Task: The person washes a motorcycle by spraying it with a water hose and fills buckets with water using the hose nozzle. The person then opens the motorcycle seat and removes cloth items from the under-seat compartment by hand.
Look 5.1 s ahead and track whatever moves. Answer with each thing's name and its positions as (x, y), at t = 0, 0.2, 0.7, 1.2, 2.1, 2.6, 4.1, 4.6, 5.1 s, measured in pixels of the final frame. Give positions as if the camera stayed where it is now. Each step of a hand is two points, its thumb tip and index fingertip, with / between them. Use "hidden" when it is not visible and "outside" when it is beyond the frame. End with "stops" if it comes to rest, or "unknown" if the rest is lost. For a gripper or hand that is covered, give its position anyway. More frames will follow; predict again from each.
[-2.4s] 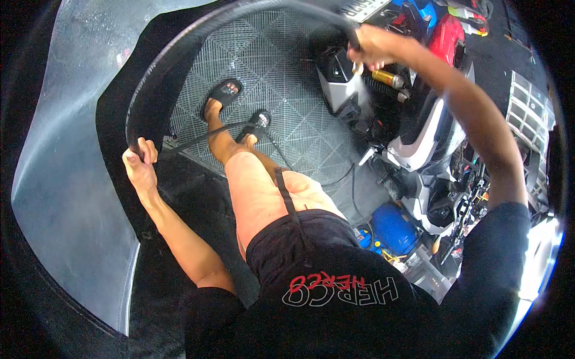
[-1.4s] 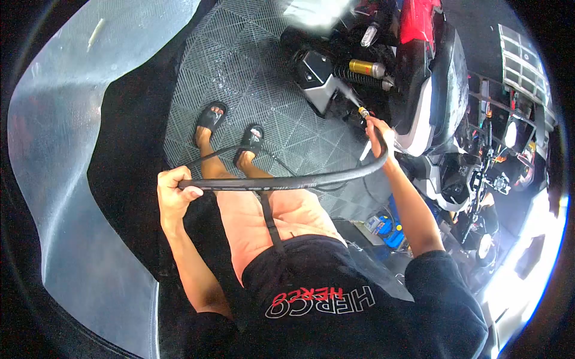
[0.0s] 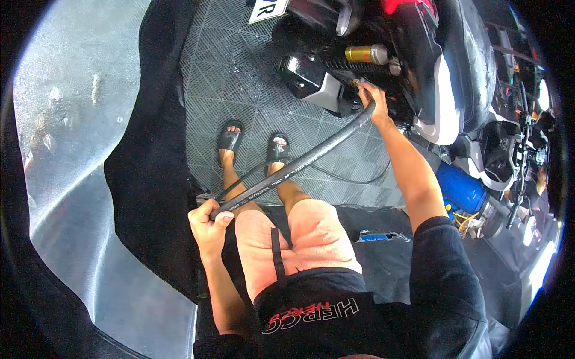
black water hose with brass nozzle: (368, 101) (365, 97) (360, 84) (266, 33) (174, 89) (179, 109) (77, 282) (477, 327) (455, 332)
left hand: (235, 210)/(216, 218) (238, 211)/(218, 219) (225, 211)/(213, 216) (147, 220)/(168, 224) (135, 239)/(159, 244) (138, 256)/(163, 254) (110, 269)/(130, 251) unknown
right hand: (363, 89)/(360, 84) (352, 82)/(351, 78) (349, 77)/(348, 74) (292, 43)/(297, 39) (223, 68)/(227, 62) (261, 71)/(265, 64) (204, 104)/(201, 61) unknown

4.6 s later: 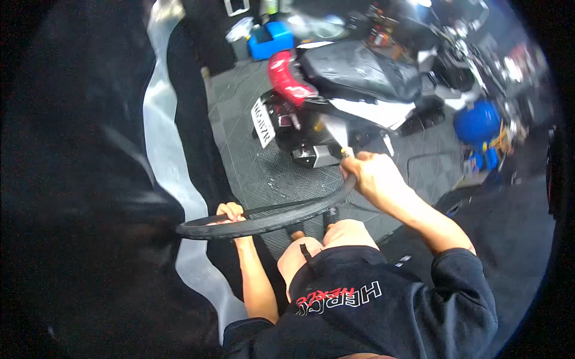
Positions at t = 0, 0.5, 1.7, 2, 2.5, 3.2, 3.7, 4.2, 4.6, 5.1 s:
black water hose with brass nozzle: (350, 175) (478, 199) (488, 230) (474, 211) (380, 115) (338, 113) (326, 117) (425, 226) (451, 242) (483, 221)
left hand: (214, 226)/(233, 220) (354, 261)/(353, 247) unknown
right hand: (351, 175)/(350, 173) (474, 179)/(467, 178) (490, 200)/(480, 197) (475, 192)/(467, 188) (394, 121)/(392, 132) (346, 128)/(355, 138) (353, 135)/(360, 135) (372, 264)/(371, 254) (420, 272)/(409, 278) (473, 244)/(467, 250)

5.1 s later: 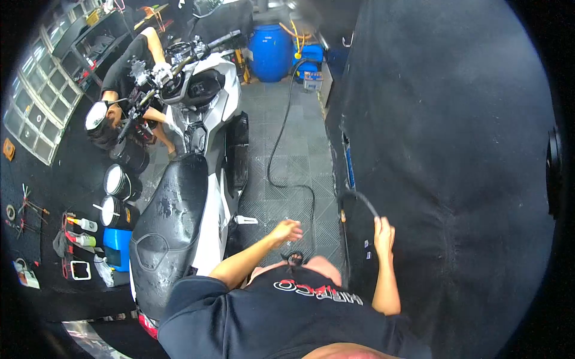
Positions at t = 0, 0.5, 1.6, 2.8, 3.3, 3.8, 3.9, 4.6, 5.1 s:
black water hose with brass nozzle: (362, 197) (341, 73) (325, 75) stops
black motorcycle seat: (169, 233) (169, 233) (169, 233) (169, 233) (169, 233) (121, 215) (114, 171) (99, 173) (81, 197)
bundle of dark and gray cloths: hidden hidden hidden hidden hidden (147, 233) (147, 233) (147, 233) (155, 244)
left hand: (296, 222)/(299, 224) (264, 209)/(266, 212) (192, 260)/(197, 268) (180, 263)/(189, 270) (176, 260)/(183, 262) (146, 180)/(145, 190) (142, 145)/(138, 157) (140, 163)/(133, 172) (177, 262)/(169, 263)
right hand: (377, 218)/(379, 226) (360, 81)/(361, 86) (298, 115)/(297, 113) (202, 91)/(208, 96) (202, 91)/(209, 96) (173, 149)/(160, 131) (168, 157)/(151, 133) (162, 168)/(151, 145) (194, 192)/(197, 189)

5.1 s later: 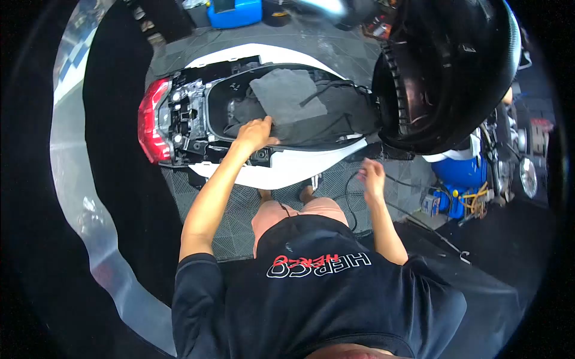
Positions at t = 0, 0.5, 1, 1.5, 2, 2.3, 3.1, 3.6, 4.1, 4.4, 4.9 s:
black motorcycle seat: (447, 72) (447, 72) (447, 72) (447, 72) (447, 72) (447, 72) (454, 94) (355, 64) (265, 105) (266, 102) (283, 101)
bundle of dark and gray cloths: (296, 108) (300, 109) (308, 107) (296, 104) (283, 102) (283, 98) (157, 67) (50, 177) (68, 160) (73, 136) (110, 56)
left hand: (275, 140)/(268, 123) (259, 111)/(255, 107) (268, 108)/(259, 107) (265, 129)/(257, 116) (269, 114)/(241, 88) (264, 112)/(253, 68) (124, 114)/(112, 97) (48, 205)/(38, 200) (67, 180)/(55, 178) (71, 146)/(64, 138) (105, 63)/(101, 54)
right hand: (369, 160)/(370, 160) (358, 114)/(373, 115) (367, 106)/(365, 105) (352, 89)/(344, 87) (289, 101)/(291, 94) (283, 111)/(278, 99) unknown

